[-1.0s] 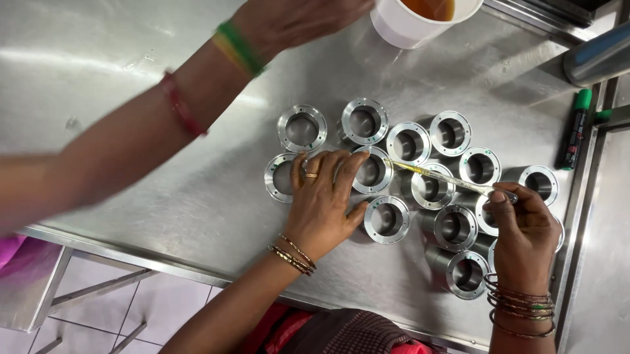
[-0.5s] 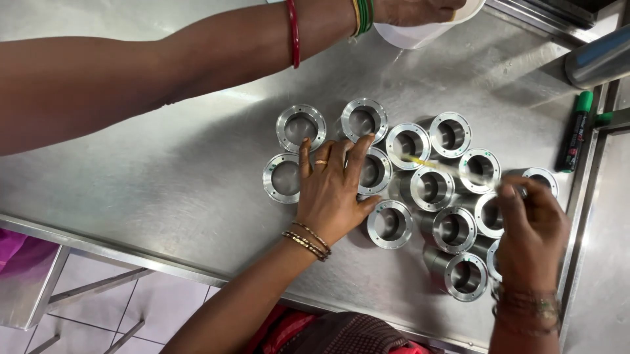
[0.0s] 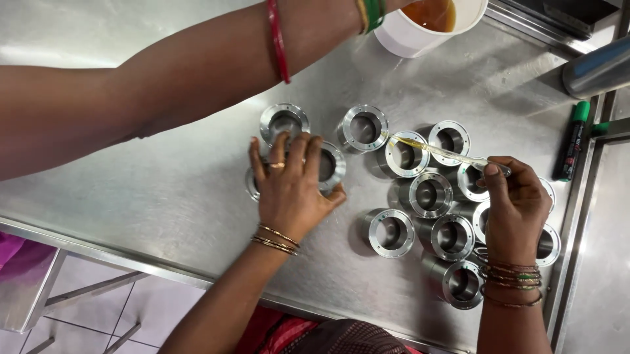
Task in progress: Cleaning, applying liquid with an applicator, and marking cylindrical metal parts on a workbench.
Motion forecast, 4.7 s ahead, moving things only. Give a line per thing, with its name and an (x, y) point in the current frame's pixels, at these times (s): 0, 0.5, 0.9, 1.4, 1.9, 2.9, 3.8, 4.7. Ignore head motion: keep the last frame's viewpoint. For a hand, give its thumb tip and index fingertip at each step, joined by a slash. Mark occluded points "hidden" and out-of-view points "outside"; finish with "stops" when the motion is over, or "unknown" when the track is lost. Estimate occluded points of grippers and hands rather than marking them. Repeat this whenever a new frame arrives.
glass dropper with yellow liquid: (451, 154) (432, 131) (435, 157) (475, 170) (468, 167) (486, 194) (512, 213) (496, 245)
hollow steel cylinder: (285, 126) (217, 93) (217, 93) (217, 93) hidden hidden hidden hidden
hollow steel cylinder: (264, 181) (202, 157) (202, 157) (202, 157) hidden hidden hidden hidden
hollow steel cylinder: (322, 165) (248, 128) (248, 128) (236, 126) hidden hidden hidden hidden
hollow steel cylinder: (364, 128) (364, 128) (372, 126) (294, 136) (208, 91) hidden hidden hidden
hollow steel cylinder: (407, 153) (407, 153) (407, 153) (407, 153) (407, 153) (417, 150) (191, 83) (191, 83)
hollow steel cylinder: (430, 195) (430, 195) (430, 195) (430, 195) (430, 195) (430, 195) (435, 185) (424, 175)
left hand: (339, 189)/(314, 137) (352, 169)/(336, 112) (378, 158)/(365, 85) (316, 159)/(289, 108) (233, 110)/(194, 65) (405, 179)/(422, 116) (430, 207)/(448, 151) (412, 205)/(437, 143)
right hand: (488, 165)/(490, 158) (473, 139)/(472, 135) (476, 164)/(476, 156) (519, 181)/(520, 174) (510, 178)/(508, 173) (532, 211)/(533, 204) (556, 232)/(556, 227) (543, 266)/(544, 256)

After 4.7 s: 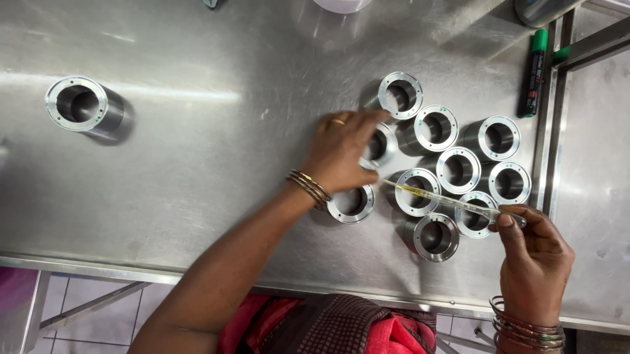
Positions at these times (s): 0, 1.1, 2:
glass dropper with yellow liquid: (457, 204) (414, 194) (409, 222)
hollow steel cylinder: (374, 145) (135, 120) (135, 120)
hollow steel cylinder: (349, 200) (349, 190) (333, 186)
left hand: (373, 177)/(385, 109) (349, 229)/(329, 163) (347, 216)/(325, 152)
right hand: (502, 217)/(503, 206) (453, 203)/(453, 196) (452, 232)/(450, 221)

